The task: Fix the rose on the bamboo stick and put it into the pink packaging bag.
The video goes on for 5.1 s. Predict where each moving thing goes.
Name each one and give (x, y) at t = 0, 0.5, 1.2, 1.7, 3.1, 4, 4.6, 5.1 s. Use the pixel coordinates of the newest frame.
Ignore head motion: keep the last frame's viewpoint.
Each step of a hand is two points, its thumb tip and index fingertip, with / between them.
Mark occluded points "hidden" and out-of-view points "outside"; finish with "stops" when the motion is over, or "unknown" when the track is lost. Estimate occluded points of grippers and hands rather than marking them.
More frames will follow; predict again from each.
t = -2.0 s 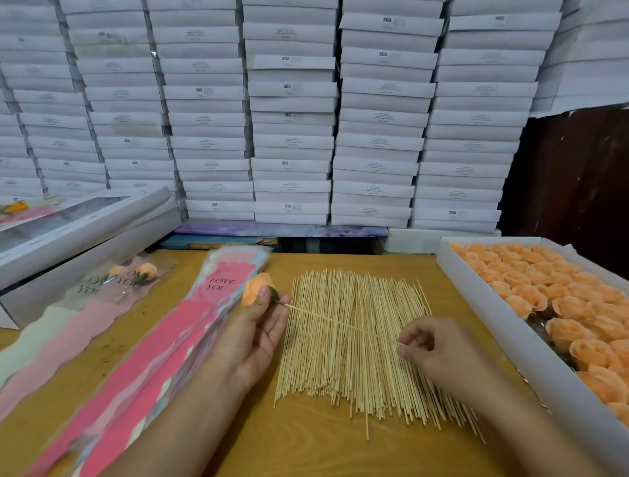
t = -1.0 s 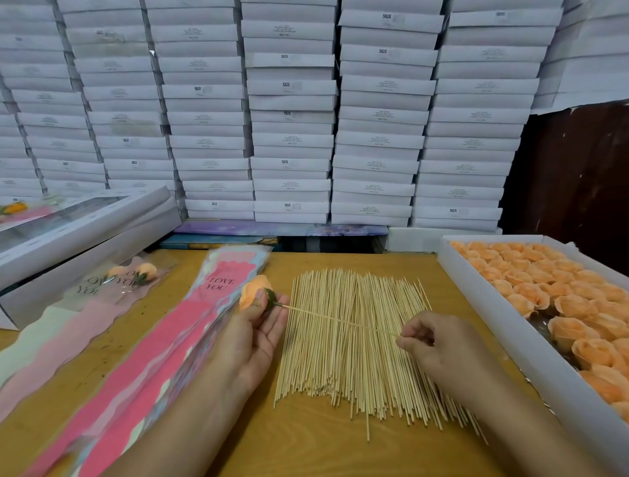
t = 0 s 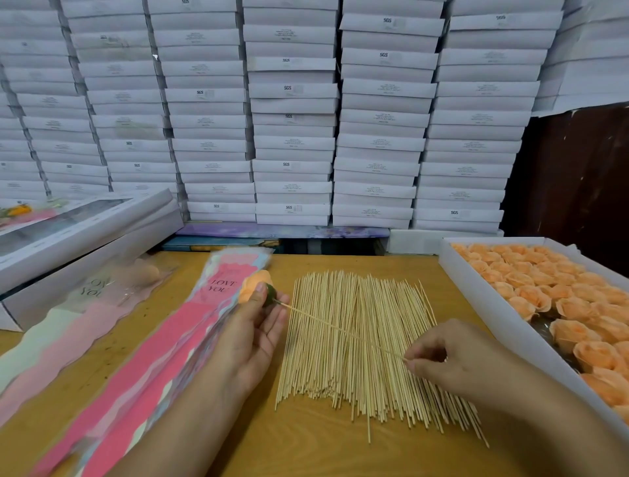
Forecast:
peach rose head: (258, 288) (286, 236) (323, 194) (320, 202) (318, 200) (343, 180) (410, 172) (305, 184)
bamboo stick: (362, 339) (372, 326) (391, 309) (390, 312) (390, 314) (389, 313) (418, 292) (375, 325)
pink LOVE YOU packaging bag: (159, 347) (159, 347) (170, 344) (165, 345) (167, 352) (299, 364) (383, 399) (374, 396)
left hand: (268, 288)/(278, 289) (270, 276)/(276, 285) (174, 329)/(158, 338) (161, 330)/(165, 332) (179, 312)/(180, 310) (304, 311)/(307, 292) (381, 400)/(388, 382) (355, 307)/(348, 308)
right hand: (399, 360)/(400, 373) (399, 370)/(400, 379) (401, 347)/(400, 354) (401, 349)/(400, 357) (399, 349)/(397, 354) (395, 347)/(379, 341) (413, 316)/(398, 312) (384, 360)/(375, 362)

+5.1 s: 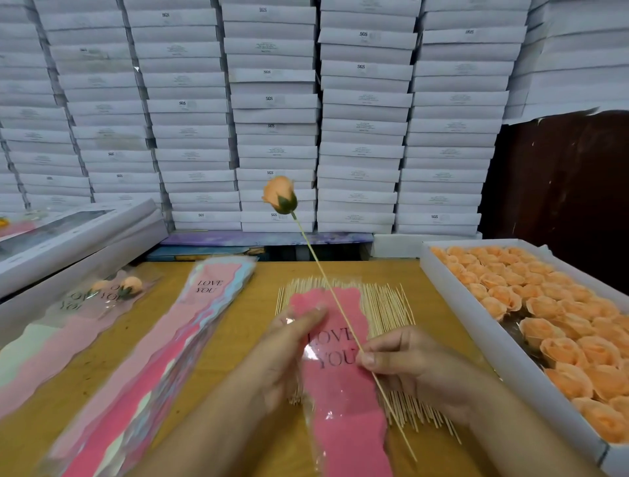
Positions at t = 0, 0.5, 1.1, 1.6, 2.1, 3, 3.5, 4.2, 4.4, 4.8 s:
peach rose head: (280, 195) (340, 182) (324, 188) (402, 155) (461, 113) (377, 155) (371, 181) (383, 204) (385, 211) (421, 259)
bamboo stick: (351, 329) (372, 310) (367, 314) (401, 279) (419, 239) (367, 281) (363, 306) (361, 345) (366, 345) (399, 371)
pink LOVE YOU packaging bag: (344, 398) (344, 412) (338, 419) (333, 426) (333, 433) (341, 426) (341, 431) (345, 431) (350, 431) (372, 446)
left hand: (332, 313)/(327, 314) (339, 354)/(342, 341) (340, 345)/(348, 339) (354, 370)/(341, 346) (359, 380)/(342, 364) (353, 352)/(348, 346) (365, 375)/(357, 351) (372, 380)/(360, 345) (372, 387)/(365, 357) (395, 422)/(382, 390)
right hand: (359, 364)/(350, 366) (370, 332)/(358, 334) (366, 338)/(355, 340) (395, 297)/(386, 290) (403, 256)/(399, 253) (356, 309)/(350, 309) (361, 300)/(352, 302) (364, 314)/(353, 316) (366, 312)/(356, 316) (405, 291)/(394, 300)

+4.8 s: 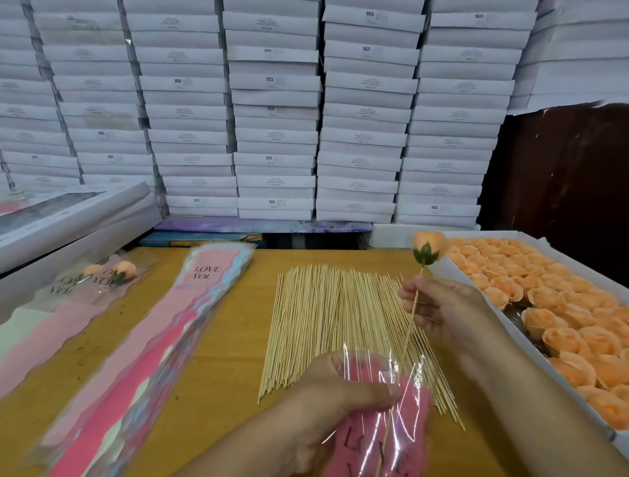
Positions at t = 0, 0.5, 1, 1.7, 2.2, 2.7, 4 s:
peach rose head: (429, 247) (379, 267) (372, 269) (372, 291) (382, 303) (361, 326) (357, 360)
bamboo stick: (404, 359) (375, 377) (375, 380) (374, 392) (375, 407) (362, 418) (346, 428)
pink LOVE YOU packaging bag: (378, 433) (362, 424) (361, 423) (360, 424) (360, 427) (351, 423) (343, 423)
left hand: (403, 409)/(388, 377) (388, 380)/(383, 358) (382, 378)/(380, 360) (380, 378)/(374, 356) (384, 390)/(372, 362) (373, 371)/(373, 352) (363, 353)/(348, 330)
right hand: (411, 279)/(400, 287) (370, 300)/(358, 314) (366, 306)/(362, 320) (363, 317)/(357, 330) (392, 286)/(378, 285) (367, 316)/(359, 308) (355, 307)/(342, 305)

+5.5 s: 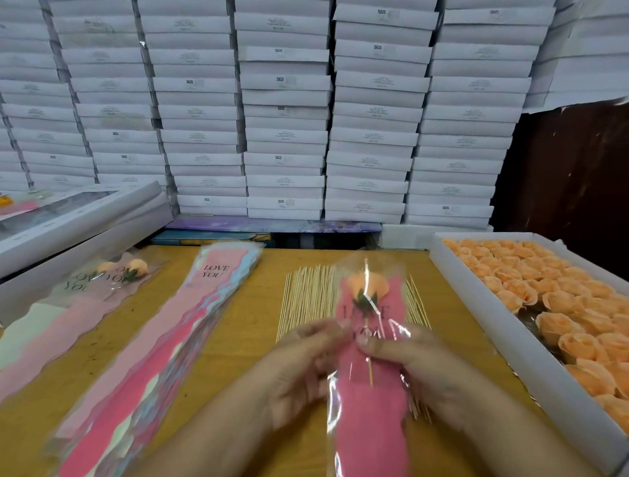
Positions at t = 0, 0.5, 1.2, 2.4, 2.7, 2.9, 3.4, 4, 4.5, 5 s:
peach rose head: (367, 290) (388, 260) (400, 248) (164, 263) stops
bamboo stick: (370, 366) (381, 315) (392, 298) (140, 287) stops
pink LOVE YOU packaging bag: (370, 384) (374, 361) (381, 357) (89, 326) (74, 341) stops
peach rose head: (557, 327) (557, 327) (557, 327) (557, 327) (557, 327) (557, 327) (557, 327) (557, 327) (549, 326) (470, 266)
left hand: (357, 332)/(351, 327) (391, 387)/(394, 376) (385, 404)/(391, 384) (90, 338)/(79, 313) (87, 342)/(91, 343) (126, 319)/(125, 303) (303, 325)/(299, 312) (285, 315)/(295, 328) (286, 315)/(296, 326) (306, 320)/(304, 299)
right hand: (353, 346)/(347, 338) (380, 316)/(377, 317) (386, 312)/(379, 313) (422, 292)/(402, 298) (418, 296)/(401, 299) (410, 298)/(394, 303) (391, 321)/(380, 310) (549, 309)/(556, 298) (545, 321)/(547, 329) (448, 272)/(455, 240)

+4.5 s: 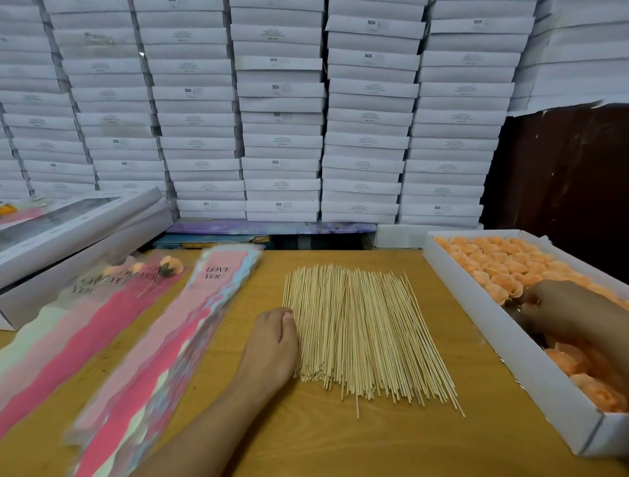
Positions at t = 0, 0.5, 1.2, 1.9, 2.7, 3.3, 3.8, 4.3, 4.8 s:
peach rose head: (531, 315) (455, 260) (340, 334) (324, 326) (300, 310) (273, 294) (241, 285) stops
bamboo stick: hidden hidden hidden hidden hidden (369, 289) (351, 307) (341, 320) (342, 320)
left hand: (287, 311)/(297, 321) (306, 315)/(304, 296) (350, 366)/(361, 319) (335, 344)/(333, 320) (317, 321)/(308, 310) (287, 302)/(289, 297) (255, 285)/(261, 284) stops
right hand: (529, 311)/(531, 319) (437, 267)/(443, 237) (318, 333)/(329, 299) (354, 294)/(345, 298) (387, 326)/(414, 341) (395, 311)/(390, 322) (396, 325)/(383, 324) (389, 333)/(380, 338) (387, 334)/(388, 350)

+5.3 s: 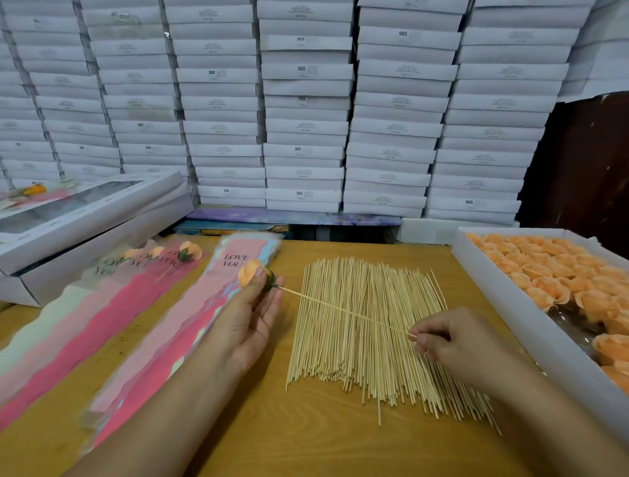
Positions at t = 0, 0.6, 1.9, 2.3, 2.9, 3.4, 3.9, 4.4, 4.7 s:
right hand: (414, 335)/(412, 352) (404, 334)/(395, 332) (406, 330)/(406, 333) (404, 331)/(405, 334) (404, 333)/(403, 338) (406, 333)/(405, 340) (403, 333)/(397, 334) (397, 330)/(403, 339) (403, 326)/(404, 344)

